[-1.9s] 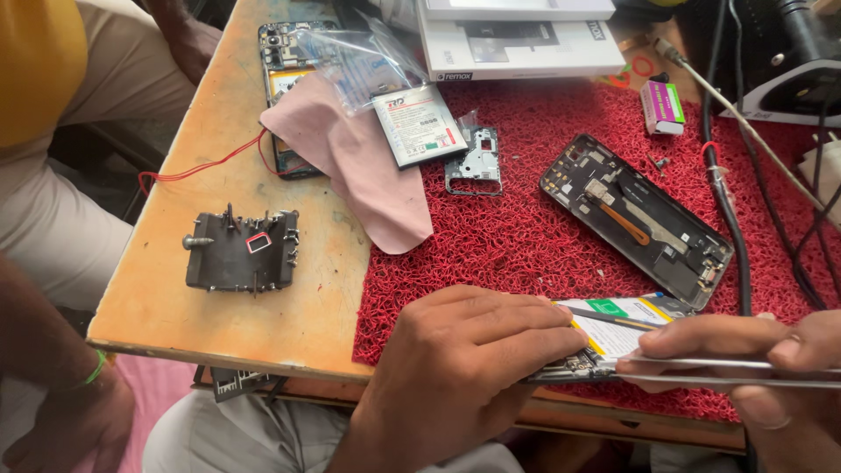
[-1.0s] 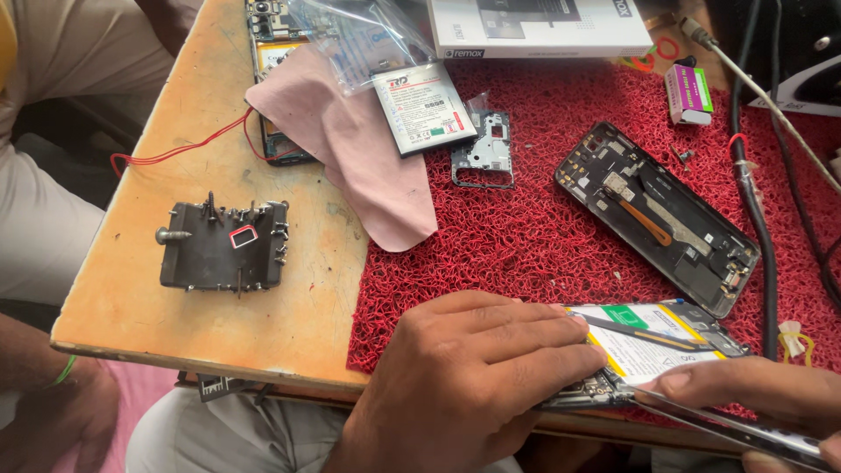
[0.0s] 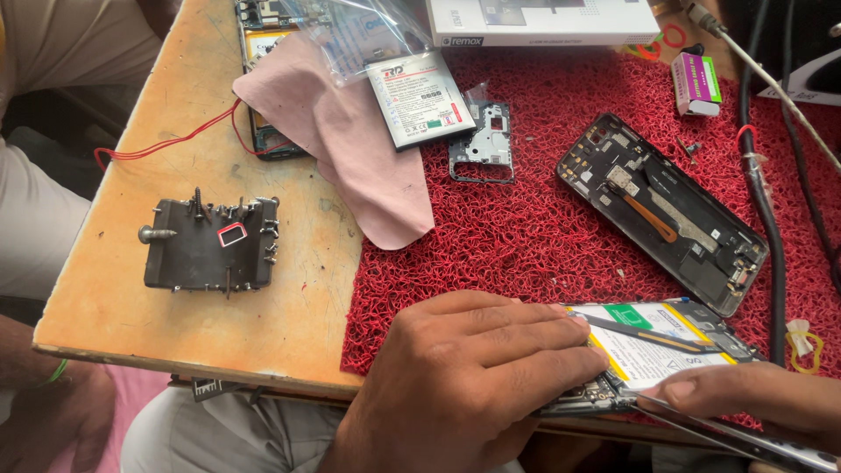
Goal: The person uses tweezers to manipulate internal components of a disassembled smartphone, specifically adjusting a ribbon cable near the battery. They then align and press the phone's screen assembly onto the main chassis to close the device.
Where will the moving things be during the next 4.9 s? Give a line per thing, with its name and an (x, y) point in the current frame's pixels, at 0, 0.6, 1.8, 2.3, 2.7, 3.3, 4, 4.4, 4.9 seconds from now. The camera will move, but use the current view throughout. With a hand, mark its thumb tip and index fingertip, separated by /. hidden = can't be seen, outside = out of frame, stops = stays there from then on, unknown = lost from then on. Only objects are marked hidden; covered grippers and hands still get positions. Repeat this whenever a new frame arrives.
metal tweezers: (744, 443) (743, 444) (736, 443) (735, 444) (735, 445) outside outside outside outside
open phone chassis with battery: (627, 353) (625, 353) (622, 354) (624, 356) (624, 357) (615, 361) (642, 391) (634, 387) (632, 386)
left hand: (562, 404)/(598, 355) (557, 404)/(589, 356) (555, 405)/(590, 357) (556, 403)/(590, 360) (557, 406)/(595, 359) (565, 374)/(585, 342) (579, 397)/(594, 359) stops
right hand: (678, 404)/(648, 414) (679, 400)/(659, 407) (715, 432)/(684, 400) (710, 436)/(674, 398) (713, 436)/(672, 390) (749, 386)/outside (755, 386)/outside (752, 391)/outside (760, 394)/outside

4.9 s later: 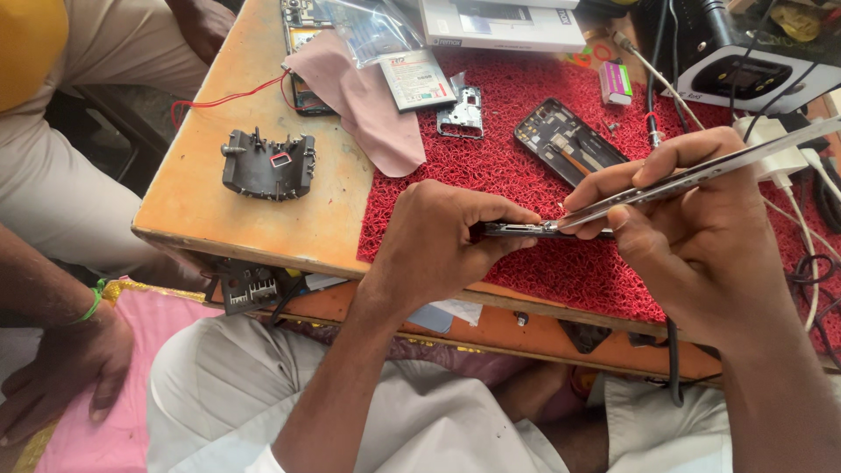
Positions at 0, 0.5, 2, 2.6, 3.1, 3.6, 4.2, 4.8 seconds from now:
metal tweezers: (699, 173) (696, 176) (686, 255) (682, 262) (677, 263) (676, 271) (744, 116) (678, 164)
left hand: (533, 243)/(537, 216) (530, 243)/(536, 217) (499, 260)/(528, 226) (506, 260)/(531, 226) stops
right hand: (625, 211)/(653, 170) (621, 213)/(649, 172) (629, 267)/(664, 232) (628, 268)/(667, 232) (628, 269)/(664, 235) (617, 270)/(658, 242) (710, 172)/(717, 155) (574, 290)/(595, 235)

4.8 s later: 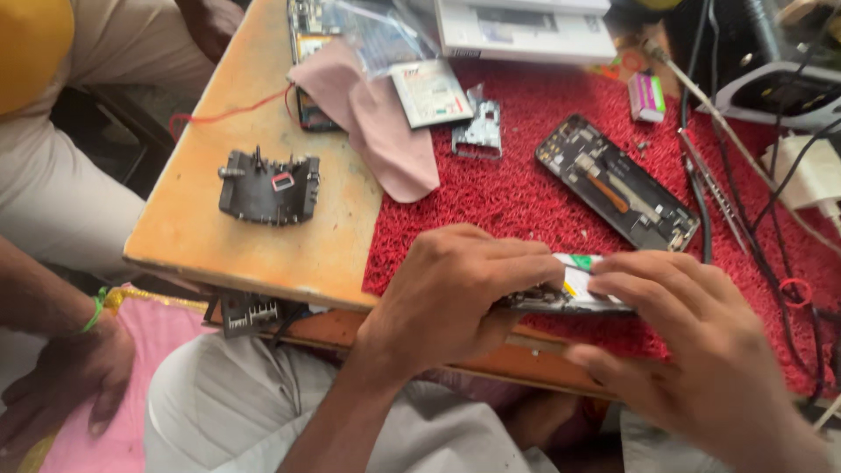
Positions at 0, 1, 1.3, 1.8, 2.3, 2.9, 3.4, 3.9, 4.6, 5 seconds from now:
open phone chassis with battery: (578, 284) (555, 282) (553, 268) (560, 263) (537, 253) (521, 253) (530, 253) (528, 252) (533, 257) (541, 261)
left hand: (518, 311)/(555, 276) (527, 282)/(514, 182) (515, 267)/(495, 179) (537, 261)/(483, 171) (519, 265)/(478, 181) (511, 267)/(494, 202) (514, 268)/(496, 199) (508, 269)/(493, 206) (510, 263)/(503, 206) (507, 248)/(504, 207)
right hand: (591, 345)/(616, 287) (510, 352)/(551, 253) (601, 255)/(644, 170) (561, 246)/(546, 206) (537, 250)/(534, 223) (525, 242)/(526, 217) (526, 242)/(530, 216) (529, 246)/(529, 221) (533, 243)/(534, 216) (526, 217)/(531, 200)

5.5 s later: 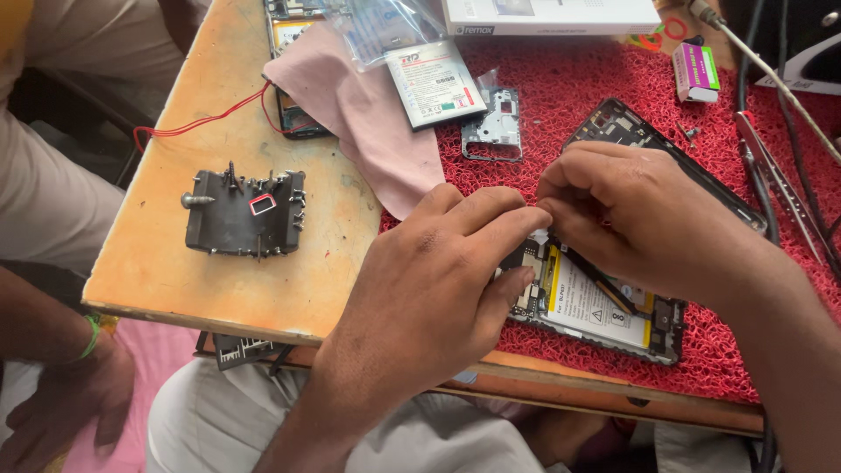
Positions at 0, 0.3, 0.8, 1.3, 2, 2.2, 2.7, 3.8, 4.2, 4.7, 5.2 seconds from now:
open phone chassis with battery: (581, 288) (583, 285) (587, 286) (586, 290) (585, 297) (579, 293) (558, 304) stops
black phone cover panel: (644, 142) (644, 142) (644, 142) (690, 200) (662, 240) (657, 242) (689, 231) (646, 251) (659, 243) (633, 250) (613, 302)
left hand: (527, 278)/(538, 214) (526, 275)/(530, 221) (526, 282)/(533, 223) (526, 279)/(533, 225) (530, 274)/(528, 224) (526, 274)/(524, 226) (537, 244)/(524, 220) (538, 228)/(539, 189) (541, 212)/(531, 198) (542, 206)/(549, 189) (536, 224)/(536, 205)
right hand: (544, 218)/(549, 199) (633, 188)/(625, 154) (648, 231)/(711, 129) (695, 231)/(707, 169) (725, 220)/(713, 207) (739, 229)/(733, 213) (768, 251)/(769, 240) (721, 228)/(726, 215) (638, 299)/(634, 283) (595, 252)/(600, 226) (583, 299)/(573, 270)

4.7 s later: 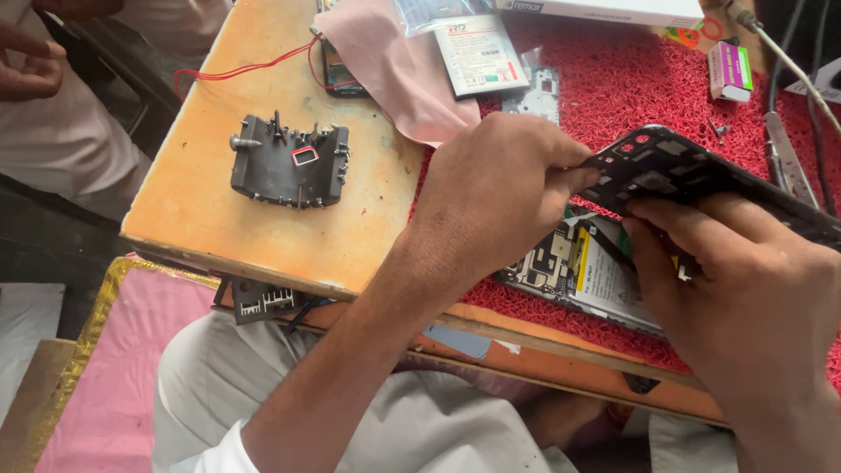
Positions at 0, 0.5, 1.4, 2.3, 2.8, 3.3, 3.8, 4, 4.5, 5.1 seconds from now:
black phone cover panel: (710, 184) (704, 215) (640, 193) (633, 167) (636, 165) (626, 172) stops
left hand: (586, 172)/(592, 158) (583, 184)/(584, 168) (570, 189)/(562, 188) (569, 174)/(550, 192) (568, 173)/(555, 183) (561, 179)/(570, 161) (559, 175)/(565, 162) stops
right hand: (632, 222)/(640, 195) (613, 267)/(609, 237) (607, 241)/(588, 221) (605, 230)/(599, 224) (607, 235)/(597, 220) (597, 236)/(597, 214) (600, 237)/(598, 215) (596, 240)/(608, 211) (596, 234)/(615, 219) (605, 244)/(595, 223)

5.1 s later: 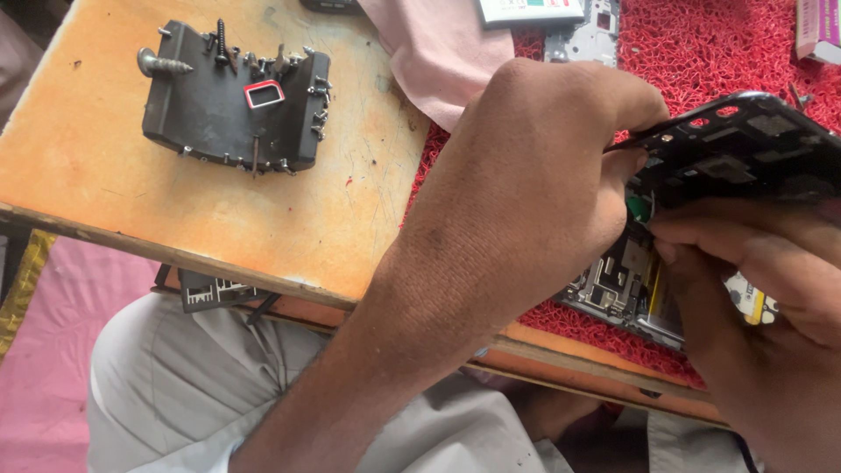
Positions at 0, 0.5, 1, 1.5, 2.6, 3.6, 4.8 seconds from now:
black phone cover panel: (756, 151) (755, 152) (756, 151) (743, 169) (740, 156) (731, 161) (717, 169)
left hand: (647, 149)/(652, 130) (645, 150)/(649, 139) (644, 152)/(644, 142) (637, 151)/(636, 146) (628, 151)/(623, 160) (614, 155)/(617, 162) (601, 162)/(596, 163)
right hand: (671, 243)/(665, 215) (673, 243)/(664, 206) (679, 249)/(662, 214) (710, 314)/(656, 238) (671, 247)/(653, 212) (700, 288)/(656, 222) (657, 319)/(641, 234)

